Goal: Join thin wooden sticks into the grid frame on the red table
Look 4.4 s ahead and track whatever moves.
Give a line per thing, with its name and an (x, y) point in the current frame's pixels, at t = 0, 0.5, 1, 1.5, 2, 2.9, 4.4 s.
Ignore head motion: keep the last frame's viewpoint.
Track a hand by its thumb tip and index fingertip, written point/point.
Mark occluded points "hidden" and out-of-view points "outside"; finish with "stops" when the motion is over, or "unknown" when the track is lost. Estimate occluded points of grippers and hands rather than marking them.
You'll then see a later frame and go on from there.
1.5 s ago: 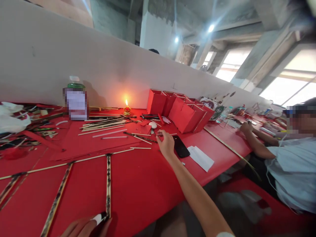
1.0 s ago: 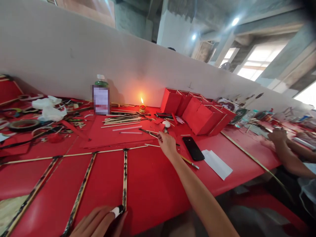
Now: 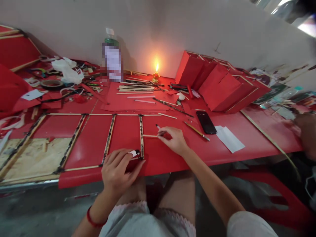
short thin wooden stick: (151, 136) (152, 156) (153, 150) (166, 115) (170, 117) stops
short thin wooden stick: (168, 116) (168, 116) (168, 116) (168, 110) (168, 105) (153, 154) (158, 155)
small glue stick with blackened tip: (159, 128) (156, 146) (157, 140) (173, 116) (170, 124) (163, 143) (170, 137)
right hand: (158, 136)/(157, 134) (160, 153)/(160, 153) (161, 149)/(160, 148) (173, 117)/(169, 116) (174, 104)/(171, 102) (163, 149)/(163, 151) (172, 144)/(171, 143)

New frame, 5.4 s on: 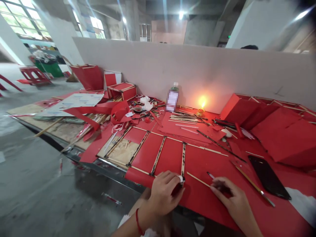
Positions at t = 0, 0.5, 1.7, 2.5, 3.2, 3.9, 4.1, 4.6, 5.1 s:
short thin wooden stick: (217, 153) (217, 153) (217, 153) (217, 153) (211, 147) (214, 150) (216, 151) (219, 152) (219, 152)
short thin wooden stick: (199, 180) (205, 179) (207, 157) stops
small glue stick with blackened tip: (211, 176) (211, 171) hidden hidden (221, 146) (202, 140) (206, 140) (196, 139) (194, 138)
left hand: (182, 184)/(181, 183) (180, 181)/(179, 179) (179, 178)/(181, 170) (178, 179)/(182, 173) (178, 180)/(182, 177) (178, 180)/(183, 178) stops
right hand: (210, 184)/(212, 183) (210, 179)/(210, 176) (243, 144)/(241, 144) (238, 144)/(236, 146) (218, 145)/(218, 142) (201, 143)/(199, 140) (205, 144)/(202, 138) (196, 148)/(192, 138) (193, 148)/(190, 139)

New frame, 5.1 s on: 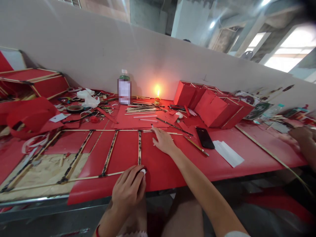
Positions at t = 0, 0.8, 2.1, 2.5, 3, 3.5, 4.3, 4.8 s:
short thin wooden stick: (175, 134) (175, 134) (175, 134) (165, 133) stops
small glue stick with blackened tip: (153, 128) (153, 129) (169, 126) (165, 129) stops
right hand: (154, 138)/(150, 130) (156, 136)/(150, 131) (169, 128)/(166, 127) (167, 133)/(163, 131) (168, 133)/(165, 130) stops

